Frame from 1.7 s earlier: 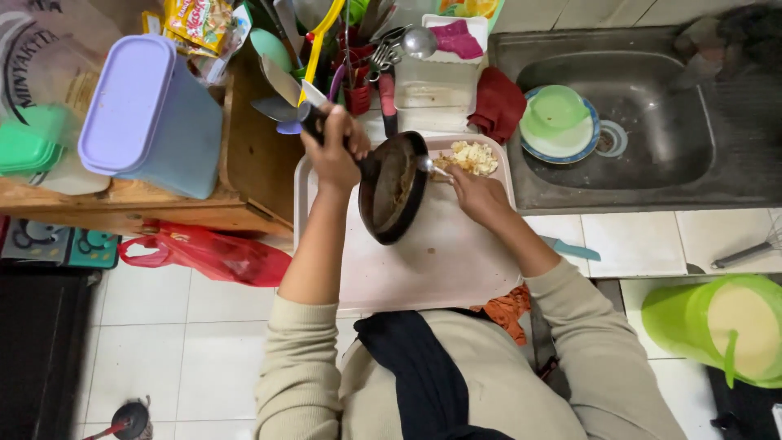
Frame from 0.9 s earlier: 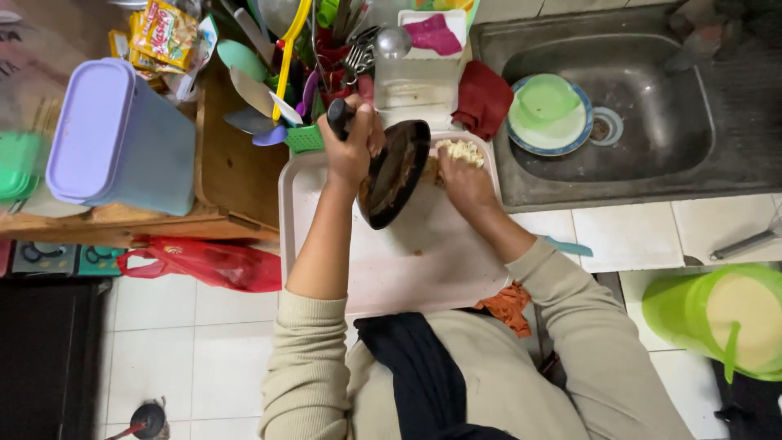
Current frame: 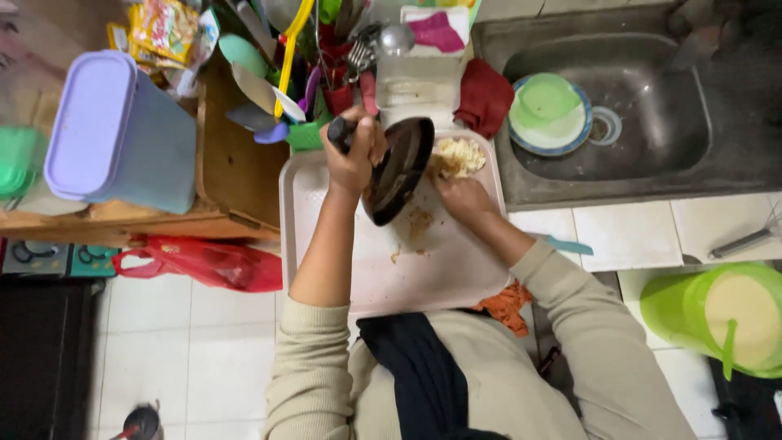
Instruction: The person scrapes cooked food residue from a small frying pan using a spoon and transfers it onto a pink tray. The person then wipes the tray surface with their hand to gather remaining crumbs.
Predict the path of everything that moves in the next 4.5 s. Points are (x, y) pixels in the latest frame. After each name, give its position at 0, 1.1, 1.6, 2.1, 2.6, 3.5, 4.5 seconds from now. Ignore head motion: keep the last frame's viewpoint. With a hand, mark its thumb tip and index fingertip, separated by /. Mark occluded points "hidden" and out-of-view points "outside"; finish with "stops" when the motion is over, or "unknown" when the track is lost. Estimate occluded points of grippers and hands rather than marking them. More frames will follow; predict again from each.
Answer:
small black frying pan: (397, 170) (393, 170) (388, 172) (381, 177) (375, 175) (380, 175) (401, 173)
metal spoon: (434, 174) (432, 183) (433, 181) (433, 178) (415, 153) (424, 137) hidden
left hand: (369, 116)/(372, 147) (356, 124)/(362, 154) (340, 140)/(345, 169) (314, 154)/(320, 178) (281, 160)/(289, 178) (332, 133)/(336, 160) (392, 111)/(396, 146)
right hand: (441, 189)/(437, 181) (445, 207)/(434, 190) (439, 216)/(436, 215) (434, 193)/(439, 196) (424, 167)/(424, 167) (444, 154)/(437, 138) (448, 186)/(435, 169)

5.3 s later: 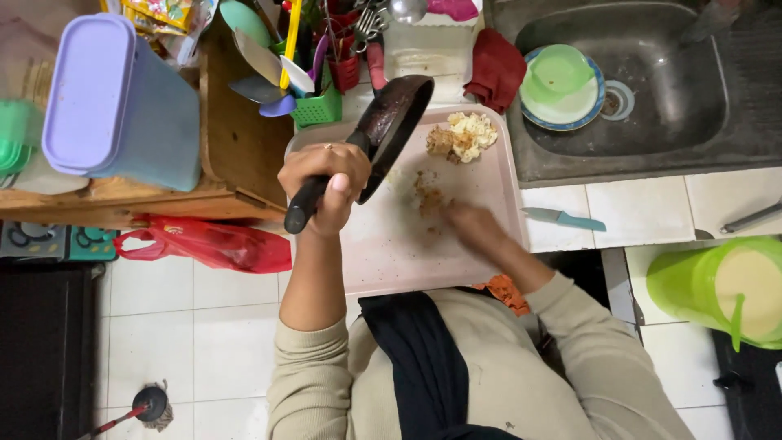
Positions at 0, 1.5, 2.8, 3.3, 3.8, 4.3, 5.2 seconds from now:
small black frying pan: (389, 132) (297, 173) (266, 194) (259, 194) (260, 173) (262, 162) (272, 173)
metal spoon: hidden (431, 183) (459, 202) (444, 207) stops
left hand: (346, 172)/(351, 200) (239, 230)/(254, 242) (210, 258)/(232, 262) (198, 254)/(218, 261) (210, 227)/(229, 239) (215, 217)/(233, 230) (228, 224)/(243, 238)
right hand: (451, 222)/(445, 216) (461, 195)/(459, 191) (491, 214)/(490, 205) (358, 272)/(345, 245) (397, 263)/(386, 251) (340, 277)/(323, 261) (424, 219)/(422, 194)

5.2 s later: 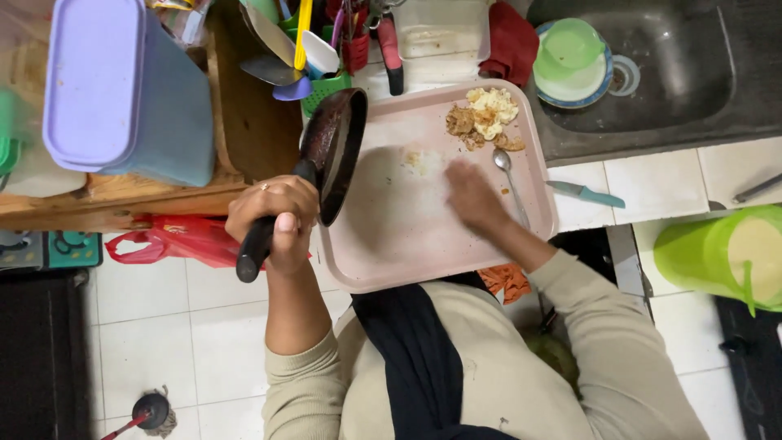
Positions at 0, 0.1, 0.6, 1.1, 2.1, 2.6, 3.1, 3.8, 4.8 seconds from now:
small black frying pan: (331, 155) (332, 157) (308, 169) (316, 153) (369, 173) (350, 172) (367, 159) (364, 154) (376, 156)
metal spoon: (510, 182) (510, 182) (510, 182) (510, 182) (510, 182) (512, 174) (526, 199) (534, 174) (492, 118)
left hand: (292, 214)/(299, 230) (293, 214)/(303, 230) (275, 238)/(284, 248) (276, 220)/(287, 231) (318, 227)/(323, 239) (308, 233)/(315, 242) (318, 219)/(324, 232) (315, 221)/(321, 233) (334, 218)/(337, 230)
right hand: (449, 201)/(445, 175) (416, 249)/(396, 234) (362, 187)/(350, 168) (361, 167)/(357, 146) (453, 165)/(456, 141) (513, 185)/(516, 182) (527, 205)/(527, 203) (534, 193)/(536, 191) (484, 139)/(483, 139)

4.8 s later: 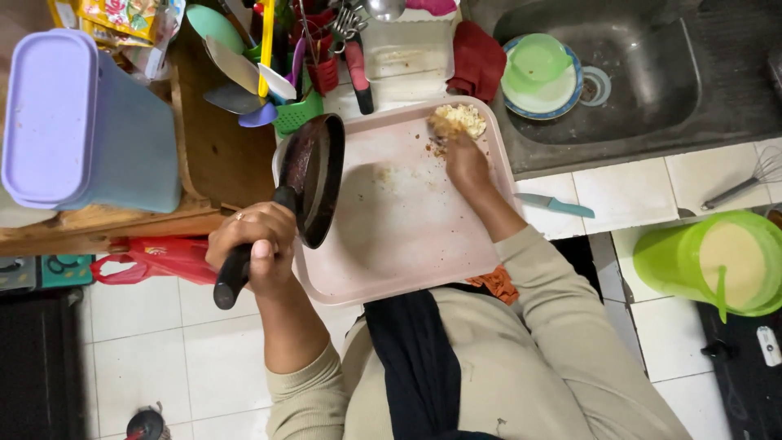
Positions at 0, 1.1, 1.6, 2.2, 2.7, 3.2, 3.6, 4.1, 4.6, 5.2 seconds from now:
small black frying pan: (310, 180) (319, 183) (327, 176) (336, 167) (316, 182) (300, 168) (299, 165) (283, 178) (309, 166) (321, 166)
metal spoon: (440, 137) (462, 169) (482, 181) (501, 205) (502, 214) stops
left hand: (264, 242)/(276, 252) (270, 242)/(279, 252) (275, 245)/(285, 252) (277, 248)/(287, 254) (268, 263)/(278, 269) (253, 256)/(267, 263) (243, 260)/(259, 264) (246, 267)/(258, 273) (262, 246)/(274, 252) (273, 243)/(281, 251)
right hand: (451, 153)/(451, 152) (471, 178)/(468, 176) (493, 190)/(489, 185) (492, 208)/(485, 218) (421, 188)/(417, 164) (399, 145)/(406, 126) (333, 284)/(313, 279) (434, 202)/(423, 189) (453, 171)/(439, 162) (446, 176)/(445, 163)

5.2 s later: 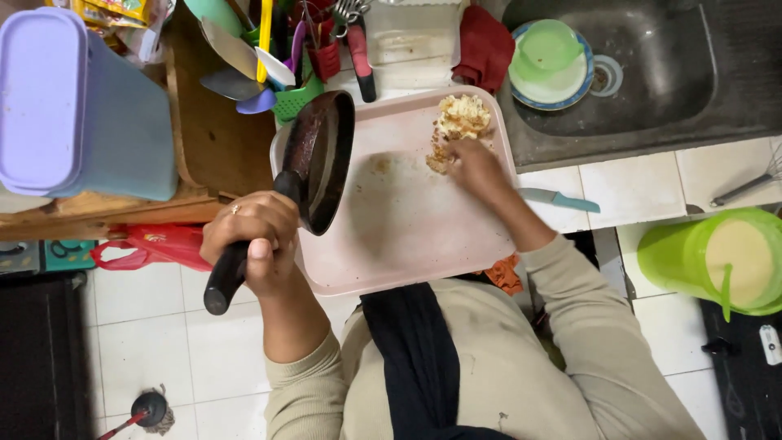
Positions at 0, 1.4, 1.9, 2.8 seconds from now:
small black frying pan: (316, 163) (315, 175) (309, 176) (302, 176)
right hand: (448, 170)/(448, 156) (440, 180)/(430, 166) (445, 186)/(437, 175) (445, 154)/(447, 148)

